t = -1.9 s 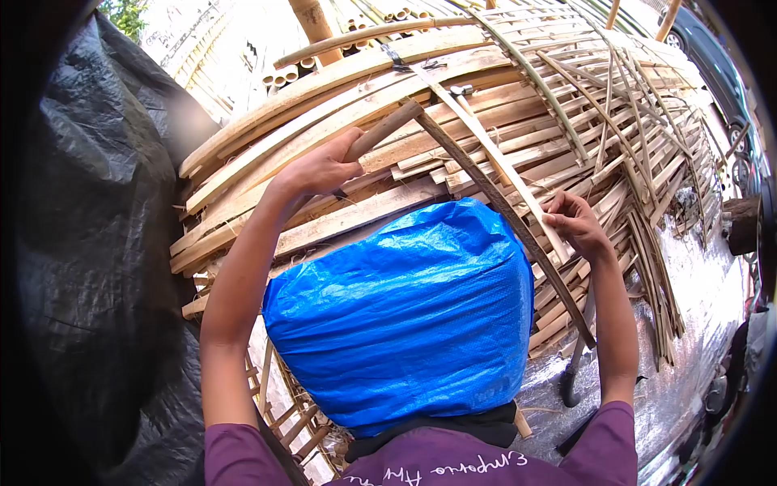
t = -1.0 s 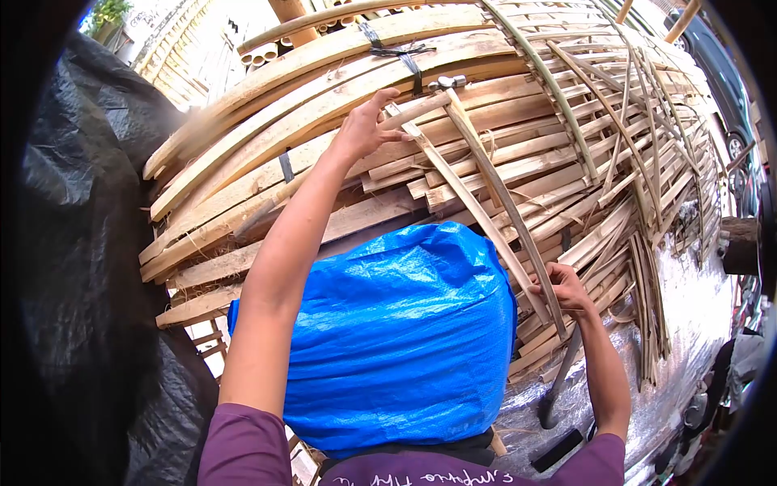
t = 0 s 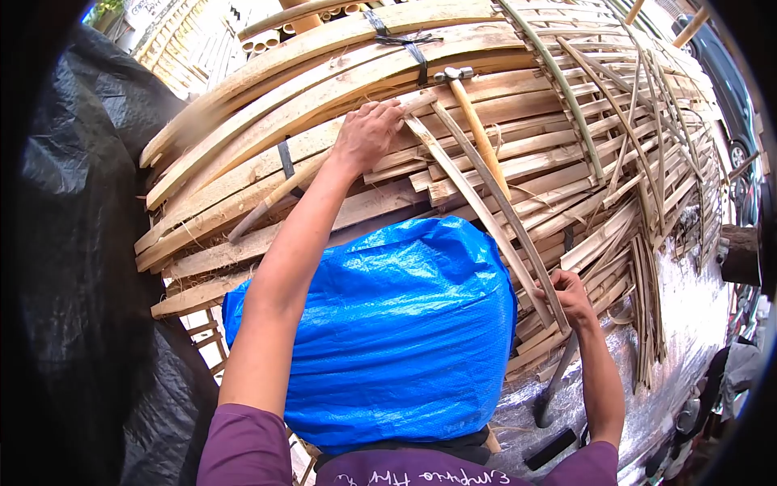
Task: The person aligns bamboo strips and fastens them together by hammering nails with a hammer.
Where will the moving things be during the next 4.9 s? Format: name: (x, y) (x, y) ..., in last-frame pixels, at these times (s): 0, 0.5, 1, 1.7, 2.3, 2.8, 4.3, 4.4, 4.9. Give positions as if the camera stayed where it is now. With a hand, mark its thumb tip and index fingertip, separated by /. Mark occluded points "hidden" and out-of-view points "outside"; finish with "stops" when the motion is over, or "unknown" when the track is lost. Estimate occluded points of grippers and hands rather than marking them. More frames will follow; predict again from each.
pale split bamboo strip: (482, 213) (487, 216) (481, 213) (477, 214) (477, 217) (480, 228) (473, 209) (472, 210) (478, 211)
bamboo pole frame with dark cross strip: (503, 202) (502, 203) (499, 203) (489, 206) (488, 210) (490, 221) (493, 197) (494, 202) (498, 193)
left hand: (401, 126)/(402, 110) (396, 121)/(400, 108) (393, 121)/(398, 110) (409, 142)/(388, 114) (442, 196)/(432, 185) (449, 218)/(438, 203) (379, 122)/(394, 105) stops
right hand: (536, 292)/(547, 290) (562, 296)/(566, 298) (555, 299)/(559, 302) (549, 295)/(550, 300) (555, 302)/(557, 304) (541, 306)/(543, 309) (524, 290)/(529, 286) (524, 295)/(528, 291) (498, 275)/(503, 271)

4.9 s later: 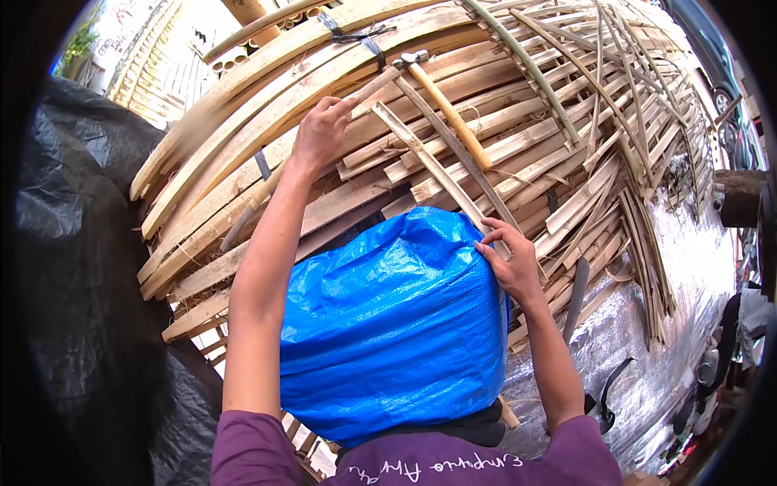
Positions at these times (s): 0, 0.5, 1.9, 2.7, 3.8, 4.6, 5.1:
pale split bamboo strip: (452, 186) (449, 186) (434, 177) (428, 176) (435, 170) (441, 172) (384, 108)
bamboo pole frame with dark cross strip: (471, 166) (473, 164) (496, 205) (483, 191) (454, 150) (470, 179) (415, 102)
left hand: (348, 119)/(357, 100) (350, 117)/(360, 98) (347, 125)/(361, 107) (349, 124)/(363, 106) (346, 123)/(360, 106) (368, 128)/(361, 107) (374, 130)/(372, 99)
right hand: (481, 246)/(486, 242) (454, 209)/(459, 203) (437, 184)/(441, 184) (434, 189)/(440, 188) (442, 197)/(443, 192) (409, 111)/(413, 109) (376, 125)/(377, 120)

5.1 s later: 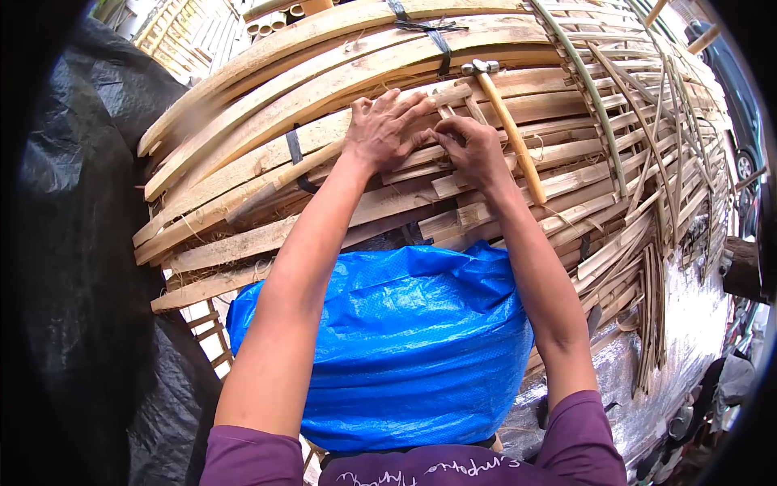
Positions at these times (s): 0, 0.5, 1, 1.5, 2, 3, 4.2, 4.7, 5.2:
pale split bamboo strip: (448, 115) (451, 113) (449, 116) (449, 113) (492, 199) (488, 196) hidden (503, 227) (497, 230)
bamboo pole frame with dark cross strip: (478, 115) (515, 197) (514, 196) (515, 197) (518, 217) stops
left hand: (429, 135)/(433, 101) (430, 134)/(434, 100) (428, 133)/(432, 99) (430, 133)/(431, 99) (433, 136)/(432, 100) (432, 129)/(430, 102) (437, 97)/(429, 67) (445, 95)/(439, 83) (441, 95)/(436, 85)
right hand: (436, 132)/(438, 127) (441, 132)/(442, 126) (440, 125)/(443, 123) (441, 124)/(443, 121) (441, 85)/(444, 82) (438, 97)/(437, 92) (443, 93)/(446, 90) (562, 317)/(566, 311) (533, 353)/(546, 342)

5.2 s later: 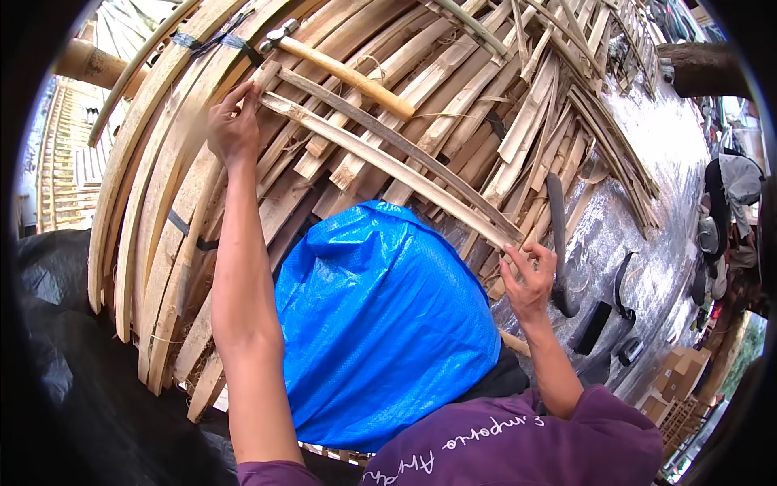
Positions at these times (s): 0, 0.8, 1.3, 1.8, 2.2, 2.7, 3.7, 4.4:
pale split bamboo strip: (391, 168) (379, 168) (379, 167) (378, 166) (379, 168) (379, 168) (378, 168) (353, 173)
right hand: (504, 263)/(509, 246) (503, 266)/(505, 258) (503, 264)/(505, 257) (504, 262)/(505, 255) (503, 262)/(504, 255) (504, 262)/(505, 255) (504, 263)/(505, 255) (525, 250)/(528, 237)

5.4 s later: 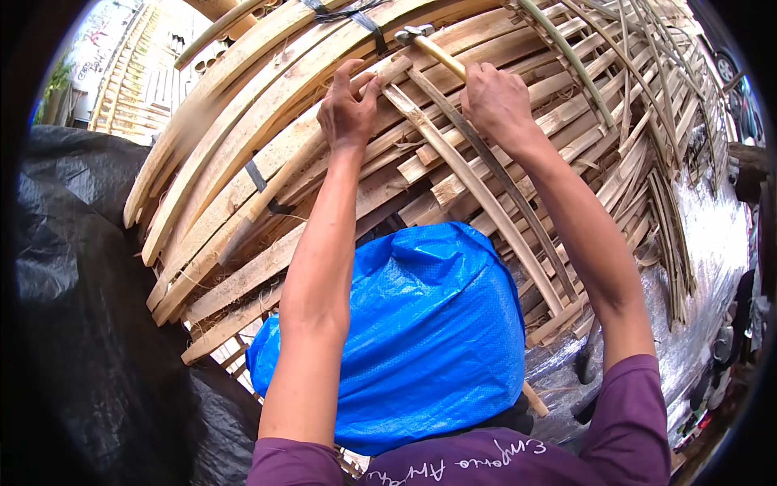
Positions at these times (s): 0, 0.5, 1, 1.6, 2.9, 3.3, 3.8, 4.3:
wooden-handled hammer: (454, 64) (426, 51) (427, 72) (418, 86) (430, 94) (431, 96) (426, 89) (414, 84)
left hand: (380, 77)/(355, 61) (380, 77)/(370, 71) (381, 77)/(356, 60) stops
right hand: (466, 85)/(476, 81) (445, 77)/(452, 82) (446, 99)/(445, 92) (439, 117)/(439, 106) (433, 144)/(454, 121) (433, 147)/(452, 124) (430, 123)/(444, 114) (428, 117)/(430, 105)

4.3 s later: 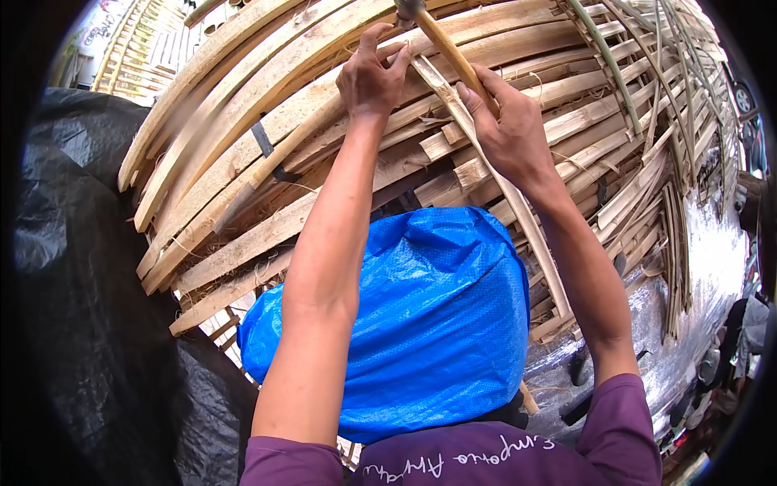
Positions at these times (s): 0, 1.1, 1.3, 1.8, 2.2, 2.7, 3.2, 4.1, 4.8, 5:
wooden-handled hammer: (454, 56) (453, 59) (454, 60) (481, 46) (479, 75) (505, 193) (489, 341) (489, 320) (487, 311) (489, 308)
small metal nail: hidden hidden hidden hidden hidden (400, 47) (378, 138) (340, 385) (391, 68) hidden
left hand: (410, 48)/(386, 28) (410, 48)/(384, 27) (411, 47)/(382, 26) (413, 48)/(382, 25) (404, 43)/(390, 29) (400, 63)/(396, 46) (345, 394)/(356, 368) (327, 393)/(340, 386) (391, 79)/(381, 77) (409, 36)/(400, 38)
right hand: (466, 92)/(467, 81) (463, 96)/(465, 81) (465, 95)/(467, 79) (484, 76)/(485, 60) (486, 110)/(491, 91) (492, 244)/(506, 211) (481, 379)/(494, 347) (481, 354)/(493, 329) (483, 348)/(492, 326) (484, 344)/(491, 324)

